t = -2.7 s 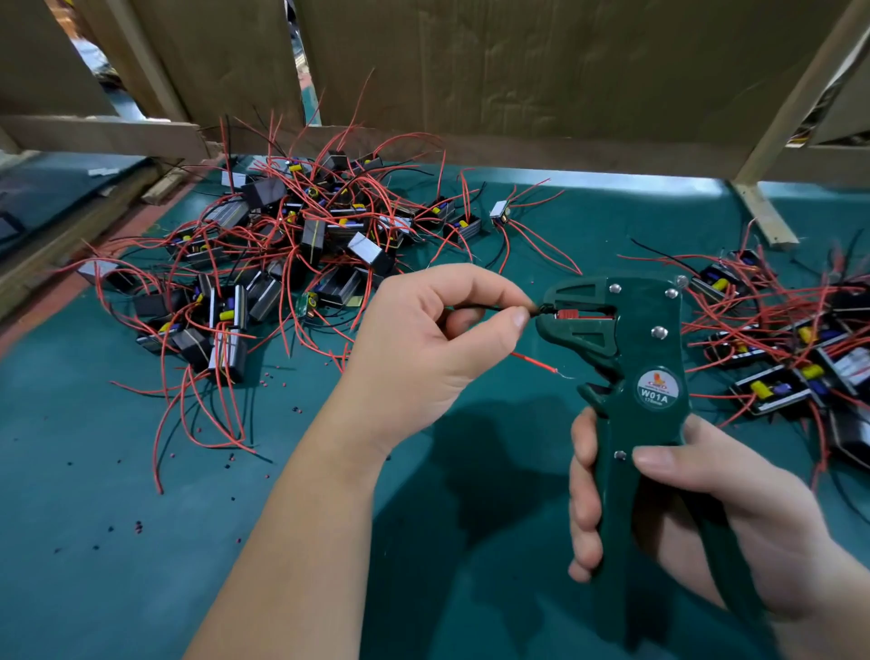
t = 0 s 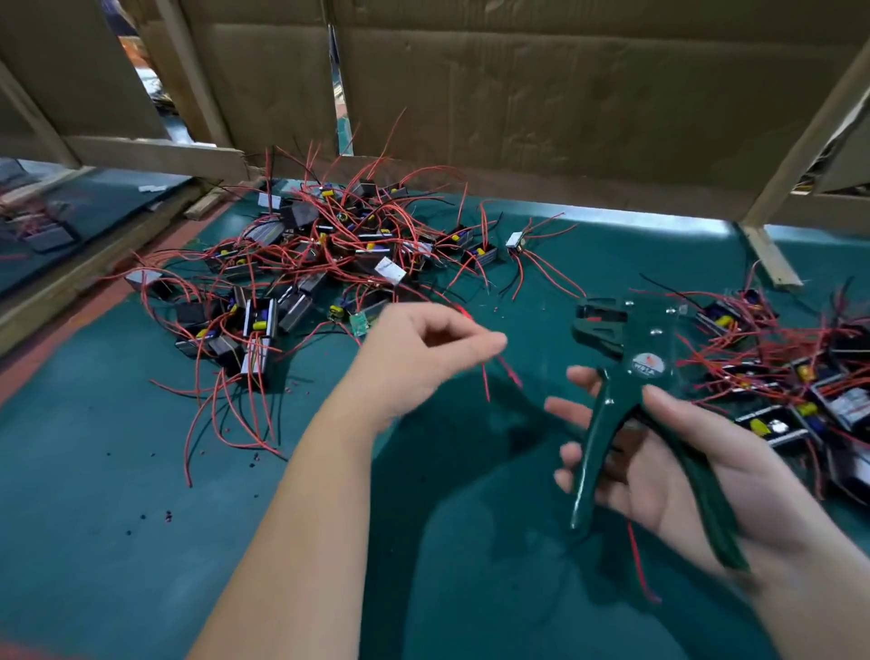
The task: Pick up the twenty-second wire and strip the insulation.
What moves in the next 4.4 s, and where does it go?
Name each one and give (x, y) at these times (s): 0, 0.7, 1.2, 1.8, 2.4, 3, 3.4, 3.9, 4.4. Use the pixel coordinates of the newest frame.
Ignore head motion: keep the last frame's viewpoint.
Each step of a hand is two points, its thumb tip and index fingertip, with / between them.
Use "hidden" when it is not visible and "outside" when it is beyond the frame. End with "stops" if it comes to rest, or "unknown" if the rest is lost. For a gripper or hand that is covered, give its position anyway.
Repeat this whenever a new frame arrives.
green wire stripper: (636, 381) (662, 384) (668, 386) (640, 394) (635, 410) (640, 409) (654, 392) (619, 414) (623, 414)
black module with red and black wires: (455, 333) (502, 356) (511, 381) (485, 346) (487, 341) (473, 367) (465, 383) (479, 347) (479, 351)
left hand: (501, 342)/(493, 356) (504, 371)/(501, 299) (489, 315)/(490, 292) (535, 328)/(545, 330) (547, 326)/(552, 326) (526, 312)/(554, 323) (502, 310)/(503, 310) (529, 339)/(542, 343) (526, 349)/(544, 336)
right hand: (640, 399)/(563, 379) (632, 409)/(588, 383) (649, 417)/(592, 378) (659, 446)/(553, 398) (629, 473)/(563, 440) (627, 438)/(577, 452) (673, 420)/(577, 406) (638, 468)/(549, 447) (630, 472)/(554, 449)

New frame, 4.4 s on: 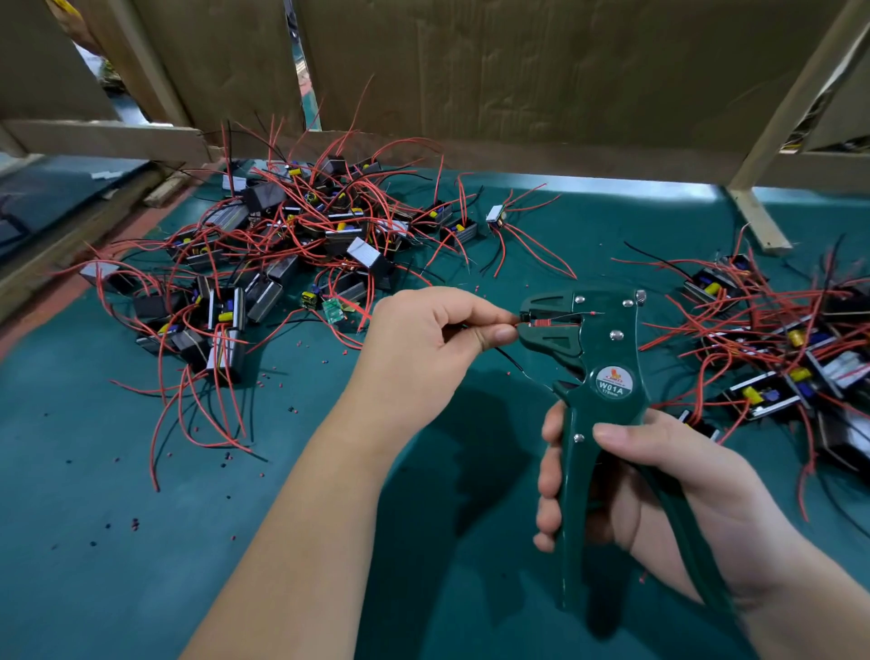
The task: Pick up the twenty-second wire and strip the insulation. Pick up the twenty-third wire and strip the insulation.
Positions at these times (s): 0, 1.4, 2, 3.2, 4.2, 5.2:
green wire stripper: (605, 395) (622, 370) (729, 340) (685, 352) (614, 393) (611, 402)
black module with red and black wires: (455, 333) (494, 352) hidden hidden (681, 299) (681, 299)
black module with red and black wires: (226, 309) (226, 309) (226, 309) (412, 285) (446, 313) (444, 318)
left hand: (505, 329)/(522, 314) (483, 308)/(486, 299) (381, 276)/(349, 239) (431, 301)/(428, 230) (497, 288)/(502, 310) (507, 321)/(507, 319)
right hand: (613, 459)/(534, 434) (650, 441)/(556, 384) (664, 379)/(675, 328) (650, 395)/(624, 331) (606, 448)/(531, 402) (595, 459)/(536, 440)

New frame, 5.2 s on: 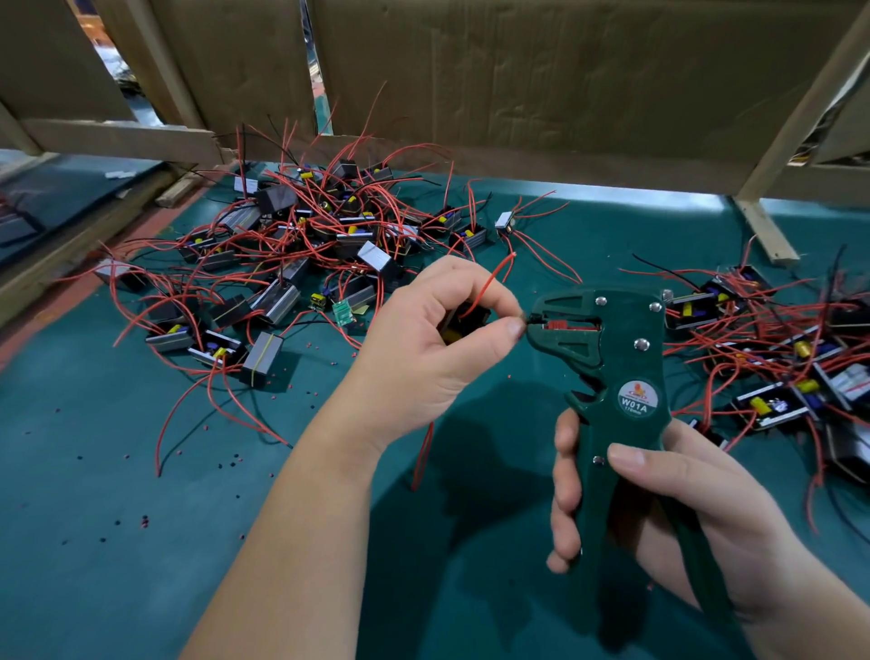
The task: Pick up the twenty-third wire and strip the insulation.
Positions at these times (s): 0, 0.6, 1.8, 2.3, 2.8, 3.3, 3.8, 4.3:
green wire stripper: (627, 410) (639, 393) (620, 406) (634, 404) (629, 386) (767, 351) (643, 380) (609, 396)
black module with red and black wires: (462, 323) (483, 327) (471, 337) (470, 345) (491, 359) hidden hidden hidden
small green circuit board with wires: (344, 313) (344, 313) (344, 313) (344, 313) (344, 313) (350, 311) (355, 310) (401, 303)
left hand: (521, 327)/(522, 325) (515, 324)/(519, 336) (526, 329)/(528, 339) (528, 328)/(529, 335) (511, 282)/(521, 305) (390, 288)/(355, 251) (359, 312)/(337, 310) (418, 303)/(388, 302)
right hand: (611, 466)/(549, 446) (592, 403)/(582, 438) (615, 471)/(547, 445) (612, 443)/(568, 455) (662, 454)/(542, 400) (689, 380)/(692, 312) (685, 444)/(562, 386) (670, 465)/(550, 412)

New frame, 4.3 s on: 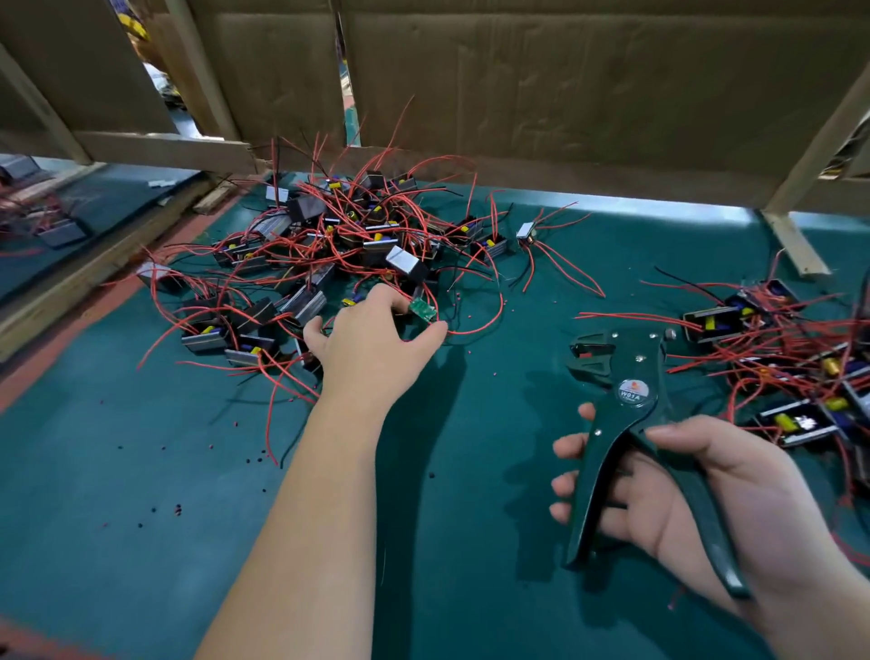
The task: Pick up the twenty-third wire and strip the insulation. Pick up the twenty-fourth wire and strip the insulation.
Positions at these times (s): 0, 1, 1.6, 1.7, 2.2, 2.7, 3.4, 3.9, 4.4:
green wire stripper: (627, 406) (636, 402) (633, 403) (630, 402) (636, 402) (641, 401) (725, 369) (709, 371) (718, 377)
small green circuit board with wires: (423, 310) (384, 296) (379, 322) (379, 327) (374, 353) stops
black module with red and black wires: (310, 357) (310, 357) hidden hidden hidden (370, 254) (582, 382) (601, 392) (559, 378)
left hand: (439, 311)/(410, 309) (390, 298)/(379, 250) (338, 350)/(324, 294) (332, 348)/(317, 287) (355, 294)/(301, 273) (380, 266)/(347, 203) (549, 385)/(593, 373) (591, 390)/(606, 324) (542, 322)/(543, 343)
right hand: (686, 475)/(567, 420) (693, 471)/(577, 403) (687, 466)/(576, 412) (683, 466)/(574, 412) (693, 467)/(586, 420) (691, 461)/(587, 418) (750, 431)/(622, 340) (756, 439)/(605, 353) (660, 423)/(626, 350)

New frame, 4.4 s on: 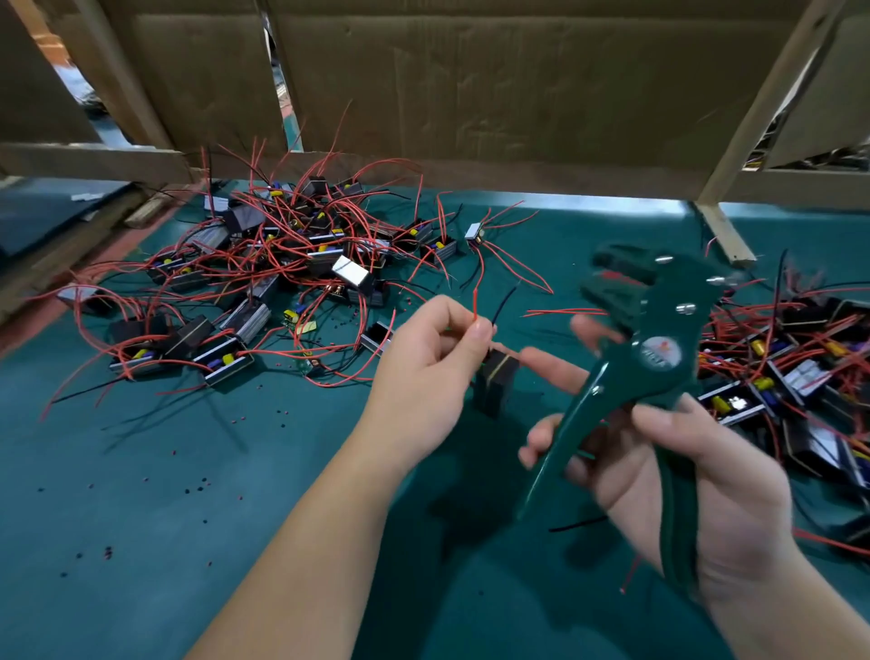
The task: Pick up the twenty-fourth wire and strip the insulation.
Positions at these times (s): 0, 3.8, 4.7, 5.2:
green wire stripper: (648, 367) hidden (573, 391) (587, 378)
black module with red and black wires: (495, 381) (406, 332) (408, 331) (431, 341)
left hand: (484, 323)/(485, 345) (479, 304)/(494, 314) (474, 309)/(477, 317) (474, 333)/(480, 293)

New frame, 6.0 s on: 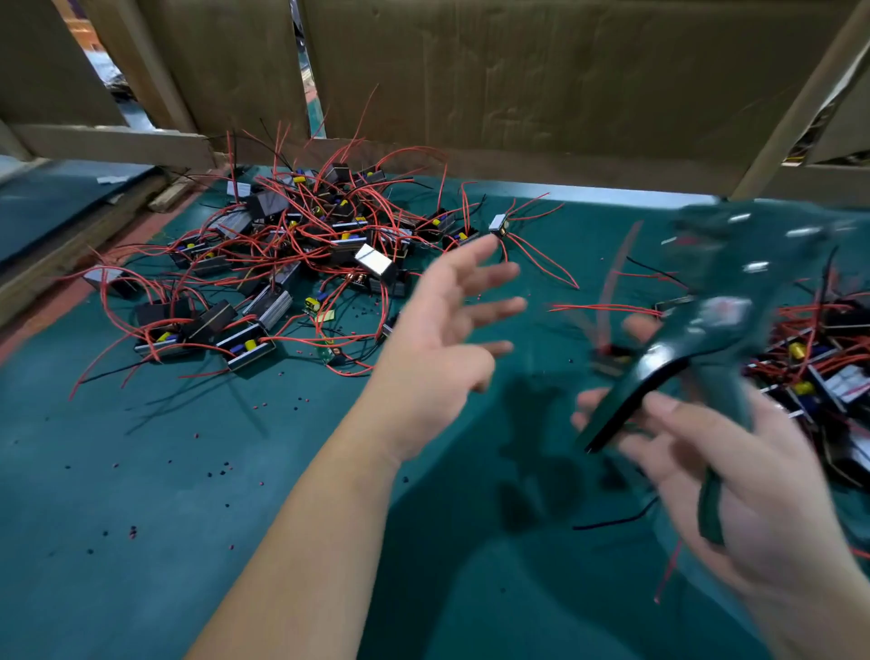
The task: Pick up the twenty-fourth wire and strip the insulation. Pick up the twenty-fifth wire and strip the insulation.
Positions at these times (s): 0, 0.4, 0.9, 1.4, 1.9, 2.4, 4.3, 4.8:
green wire stripper: (710, 331) (707, 333) (704, 337) (700, 340) (703, 337) (698, 338) hidden (633, 362)
black module with red and black wires: (247, 346) (276, 306) (305, 266) (487, 353) (494, 426) (494, 426) hidden (438, 402)
left hand: (476, 381)/(505, 252) (301, 351)/(253, 297) (320, 263)/(288, 212) (490, 373)/(523, 305) (480, 357)/(516, 260) (467, 316)/(456, 369) unknown

